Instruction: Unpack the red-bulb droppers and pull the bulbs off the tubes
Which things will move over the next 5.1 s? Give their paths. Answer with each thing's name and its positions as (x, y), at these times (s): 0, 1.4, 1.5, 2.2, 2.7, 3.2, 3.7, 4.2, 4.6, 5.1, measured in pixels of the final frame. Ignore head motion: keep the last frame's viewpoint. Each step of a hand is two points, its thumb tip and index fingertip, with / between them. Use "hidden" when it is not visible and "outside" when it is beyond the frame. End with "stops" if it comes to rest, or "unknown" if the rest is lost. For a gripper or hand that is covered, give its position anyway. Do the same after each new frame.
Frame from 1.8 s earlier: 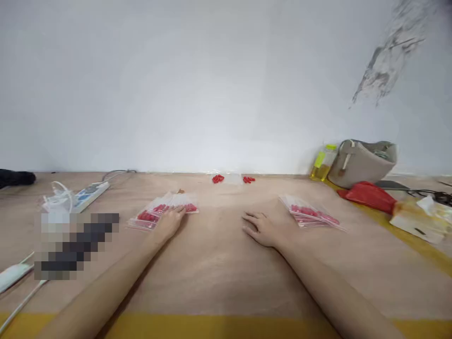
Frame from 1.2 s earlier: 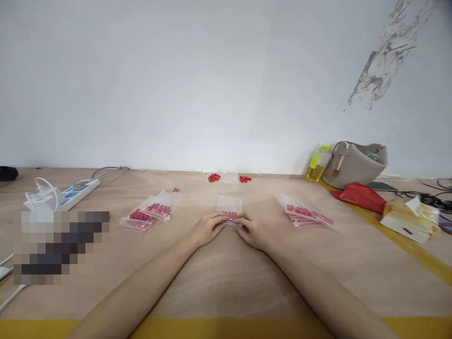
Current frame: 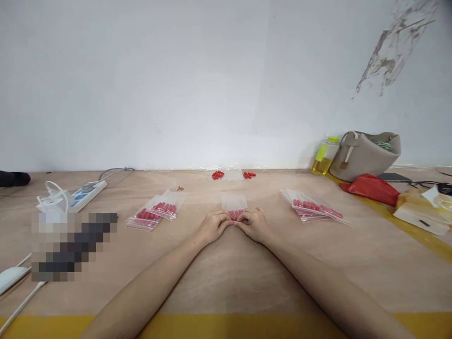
small clear zip bag: (234, 208) (236, 205) (235, 207) (234, 212) (234, 215) stops
left hand: (232, 221)/(233, 223) (230, 220)/(234, 223) (230, 220)/(233, 223) (224, 215)/(228, 205) (227, 221)/(227, 218) (226, 219)/(228, 210) stops
right hand: (235, 222)/(238, 224) (237, 213)/(237, 216) (239, 209)/(238, 212) (252, 214)/(242, 215) (244, 221)/(244, 216) (242, 224)/(240, 205) (239, 226)/(241, 216) (239, 225)/(240, 217) (239, 226)/(241, 217) (242, 227)/(243, 216)

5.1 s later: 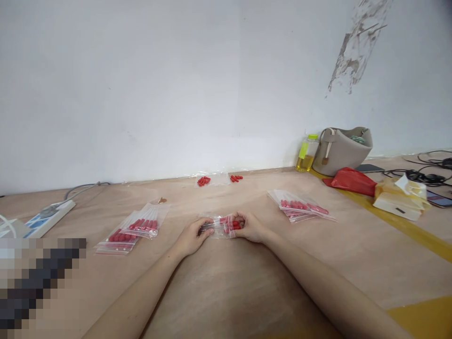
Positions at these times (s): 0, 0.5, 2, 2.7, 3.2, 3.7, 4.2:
bunch of red-bulb droppers: (232, 224) (248, 221) (249, 215) (250, 215) (248, 215) stops
right hand: (231, 237)/(231, 224) (250, 223)/(254, 216) (253, 224)/(251, 220) (252, 225)/(253, 222) (252, 225)/(252, 219) (245, 218)/(244, 217) (218, 224)/(224, 220)

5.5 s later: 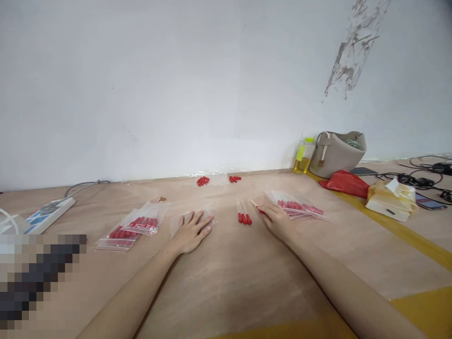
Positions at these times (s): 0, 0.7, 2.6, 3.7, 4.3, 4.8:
small clear zip bag: (192, 222) (191, 224) (154, 213) stops
small clear zip bag: (146, 218) (146, 218) (176, 220) (204, 223) (207, 224) (208, 228)
left hand: (210, 228)/(212, 216) (184, 216)/(176, 215) (185, 224)/(184, 226) (213, 234)/(213, 235) (216, 237)/(218, 239) (204, 227)/(206, 226)
right hand: (262, 212)/(255, 210) (253, 227)/(253, 213) (253, 228)/(254, 211) (220, 233)/(216, 235) (221, 235)/(217, 237) (221, 245)/(219, 247)

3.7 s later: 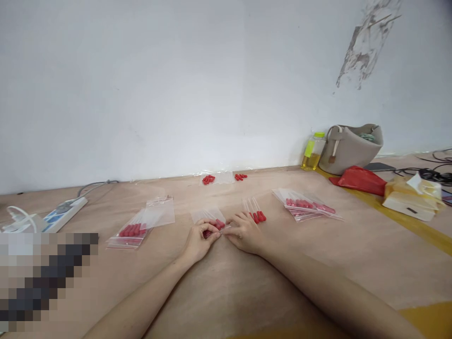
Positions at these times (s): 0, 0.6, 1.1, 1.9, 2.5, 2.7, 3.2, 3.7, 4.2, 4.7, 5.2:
small clear zip bag: (210, 221) (214, 223) (214, 227) (218, 239) (218, 240) (218, 240) (216, 241) (215, 240) (201, 235) (187, 238) (187, 238)
bunch of red-bulb droppers: hidden hidden hidden hidden (227, 234) (227, 234) (227, 234) (228, 231) (238, 215) (237, 210) (237, 216)
left hand: (220, 233)/(219, 234) (222, 235)/(225, 238) (210, 226)/(212, 224) (218, 246)/(218, 230) (218, 246)/(216, 233) (216, 247)/(214, 235) (214, 248)/(212, 236) (212, 248)/(210, 235) (198, 242)/(196, 234) (221, 212)/(220, 215) (237, 212)/(236, 210)
right hand: (226, 231)/(222, 234) (227, 233)/(223, 236) (228, 244)/(226, 246) (229, 235)/(222, 231) (229, 240)/(229, 234) (231, 239)/(228, 233) (233, 240)/(229, 234) (226, 236)/(229, 232) (240, 213)/(240, 213) (242, 210)/(238, 209) (241, 218)/(239, 209)

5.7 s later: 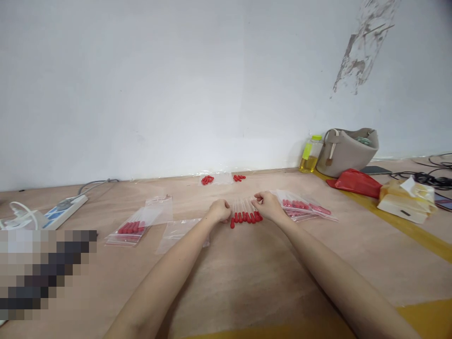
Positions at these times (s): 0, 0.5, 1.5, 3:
bunch of red-bulb droppers: (215, 244) (215, 244) (215, 244) (215, 230)
left hand: (235, 215)/(230, 208) (235, 222)/(231, 213) (191, 243)/(198, 230) (189, 248)/(199, 233)
right hand: (255, 201)/(255, 197) (255, 200)/(255, 195) (212, 231)/(206, 235) (220, 234)/(218, 229)

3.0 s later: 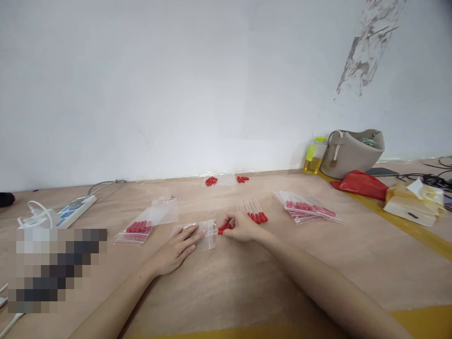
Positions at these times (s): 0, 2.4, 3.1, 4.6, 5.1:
small clear zip bag: (196, 235) (156, 211) stops
small clear zip bag: (139, 226) (139, 228) hidden (208, 244) (211, 249)
bunch of red-bulb droppers: (220, 230) (233, 215) stops
left hand: (194, 247)/(204, 233) (140, 227)/(130, 232) unknown
right hand: (225, 234)/(222, 229) (255, 225)/(253, 226) (260, 222)/(260, 225) (232, 245)/(236, 252) (227, 248)/(229, 253)

